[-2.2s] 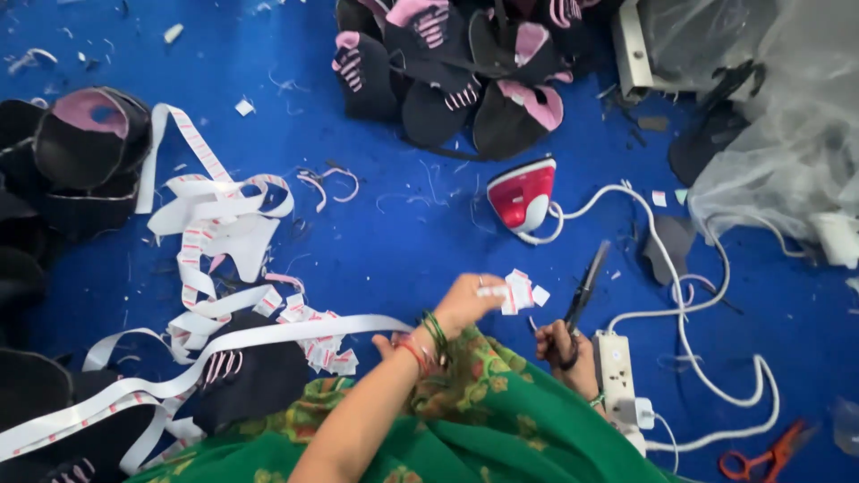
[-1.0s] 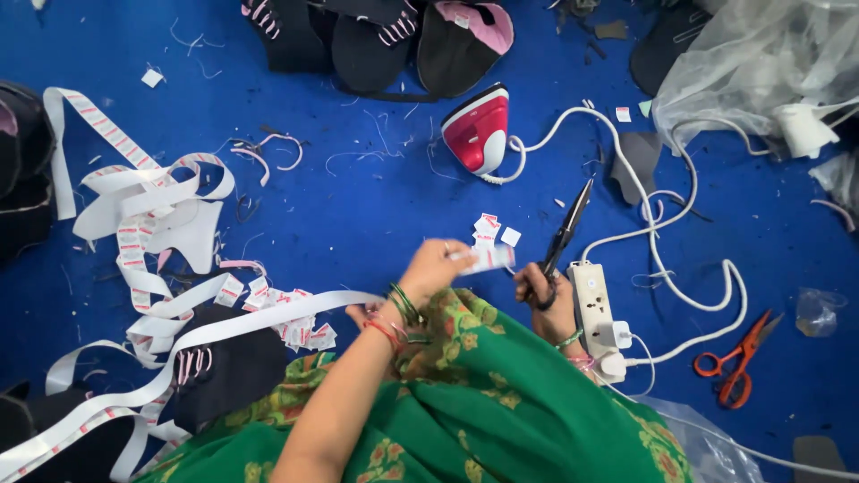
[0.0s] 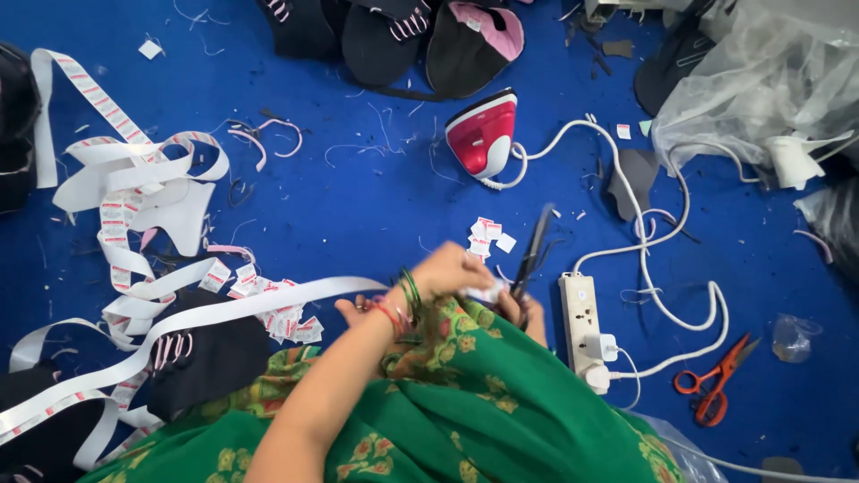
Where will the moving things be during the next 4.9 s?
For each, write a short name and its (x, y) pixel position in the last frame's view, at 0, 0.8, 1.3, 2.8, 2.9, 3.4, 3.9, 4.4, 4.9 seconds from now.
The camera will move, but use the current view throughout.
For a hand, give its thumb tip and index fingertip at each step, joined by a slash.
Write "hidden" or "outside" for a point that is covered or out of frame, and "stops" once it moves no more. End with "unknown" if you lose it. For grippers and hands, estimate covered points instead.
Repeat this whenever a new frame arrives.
black scissors: (528, 266) (496, 271) (537, 266) (532, 269) (511, 270) (493, 272) (552, 257) (490, 271) (529, 284)
long white label ribbon with red print: (235, 309) (229, 308) (228, 307) (227, 313) (228, 312) (231, 318) (217, 317) (221, 325) (198, 352)
left hand: (487, 275)/(486, 276) (482, 232)/(488, 229) (483, 286)/(485, 283) (468, 236)/(475, 231) (473, 228)/(479, 223) (483, 230)/(487, 226) (465, 245)/(469, 244) (481, 233)/(483, 232) (496, 286)/(496, 281)
right hand: (503, 298)/(502, 301) (489, 314)/(483, 318) (512, 287)/(505, 294) (523, 291)/(503, 299) (508, 304)/(492, 311) (481, 320)/(481, 321) (529, 282)/(515, 290) (482, 321)/(478, 323) (504, 301)/(501, 312)

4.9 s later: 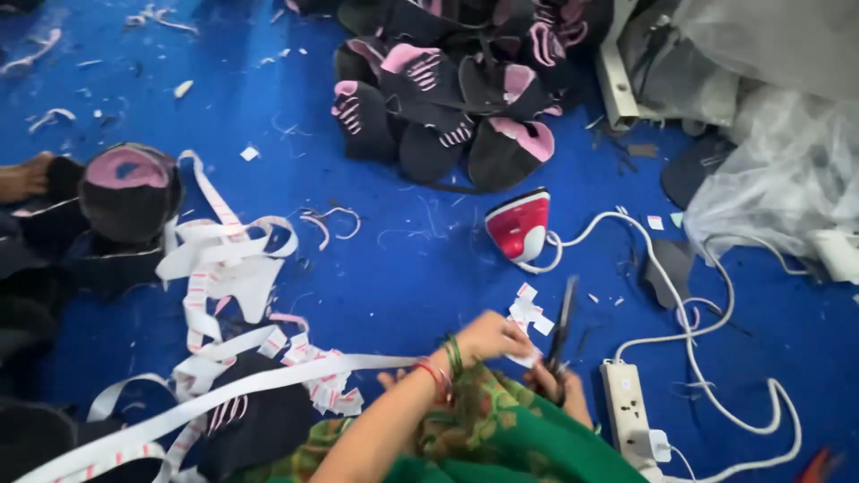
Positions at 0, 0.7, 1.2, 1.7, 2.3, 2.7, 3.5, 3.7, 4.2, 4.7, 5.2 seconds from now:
black scissors: (558, 343) (530, 335) (532, 338) (558, 335) (523, 328) (543, 341) (539, 326) (537, 338) (530, 324) (530, 330) (588, 313)
long white label ribbon with red print: (248, 384) (277, 362) (282, 364) (257, 374) (269, 367) (269, 370) (253, 370) (264, 374) (286, 357) (279, 337) (266, 333)
left hand: (523, 342)/(524, 338) (515, 284)/(518, 284) (521, 294)/(524, 293) (491, 293)/(497, 291) (512, 291)/(516, 290) (516, 302)/(514, 302) (511, 279)/(515, 277) (513, 280)/(516, 277) (519, 278)/(523, 274) (520, 296)/(522, 294) (510, 305)/(513, 305)
right hand: (533, 360)/(531, 372) (533, 372)/(520, 374) (518, 378)/(521, 390) (553, 351)/(536, 357) (518, 371)/(510, 367) (524, 376)/(526, 378) (540, 353)/(519, 363) (539, 364)/(517, 373) (526, 365)/(516, 362) (515, 370)/(519, 380) (568, 335)/(552, 343)

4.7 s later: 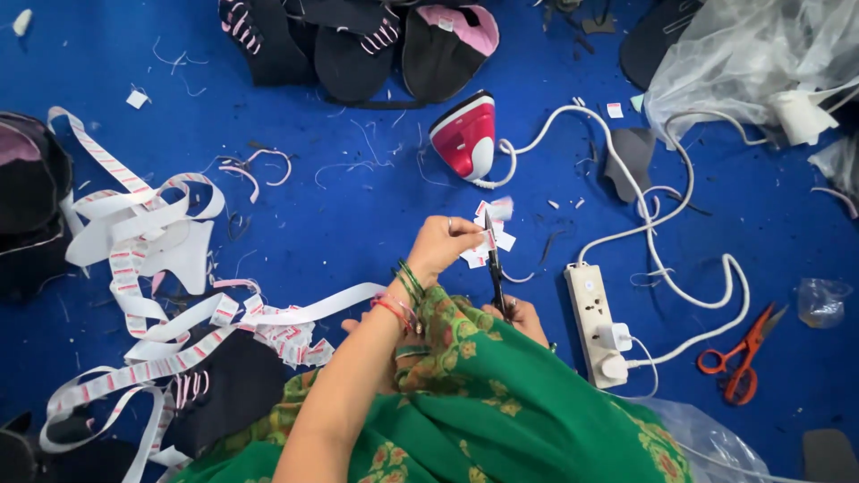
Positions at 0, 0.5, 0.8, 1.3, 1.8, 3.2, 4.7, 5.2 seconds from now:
black scissors: (495, 270) (551, 244) (501, 271) (499, 274) (545, 248) (542, 261) (502, 274) (497, 265)
long white label ribbon with red print: (228, 330) (212, 328) (218, 326) (219, 329) (217, 328) (221, 328) (203, 334) (200, 340)
left hand: (480, 238)/(482, 235) (471, 249)/(475, 247) (477, 224)/(481, 221) (484, 234)/(485, 232) (486, 273)/(487, 273) (456, 238)/(463, 233) (468, 219)/(471, 217) (478, 221)/(483, 217)
right hand: (486, 312)/(491, 321) (534, 270)/(519, 279) (505, 307)/(490, 313) (493, 315)/(489, 324) (514, 277)/(512, 286) (531, 281)/(513, 291) (512, 300)/(497, 313) (486, 310)/(486, 313)

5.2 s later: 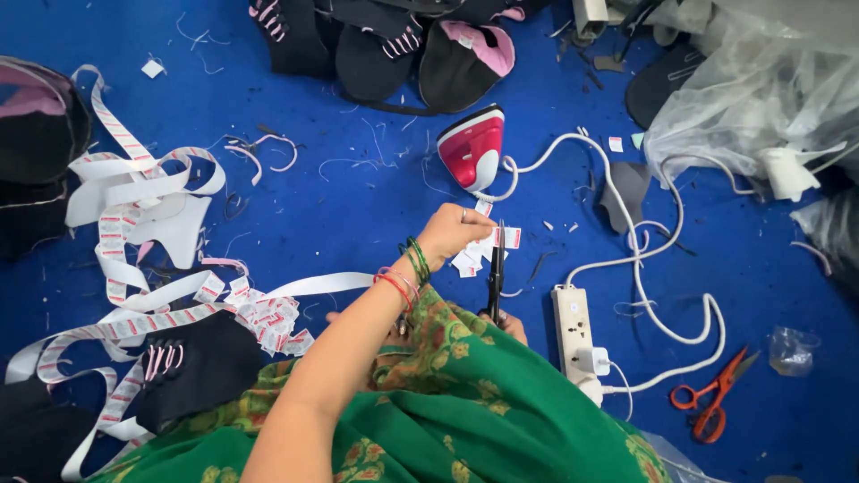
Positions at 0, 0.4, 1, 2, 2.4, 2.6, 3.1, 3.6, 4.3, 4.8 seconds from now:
black scissors: (495, 278) (541, 260) (492, 282) (563, 267) (496, 285) (496, 280) (553, 265) (495, 288) (554, 268) (490, 280)
long white label ribbon with red print: (195, 313) (192, 307) (193, 314) (201, 307) (203, 311) (205, 311) (198, 307) (202, 308) (216, 297) (194, 307)
left hand: (488, 231)/(493, 228) (482, 285)/(484, 286) (483, 231)/(486, 230) (480, 276)/(482, 273) (490, 237)/(492, 234) (490, 241)/(491, 238) (478, 291)/(480, 288) (481, 235)/(482, 234) (485, 286)/(486, 284) (474, 228)/(478, 225)
right hand: (480, 320)/(479, 324) (508, 287)/(506, 292) (489, 313)/(478, 318) (531, 285)/(519, 293) (491, 317)/(481, 321) (482, 318)/(476, 326) (515, 290)/(510, 296) (493, 322)/(488, 323) (521, 290)/(512, 297) (494, 315)/(480, 318)

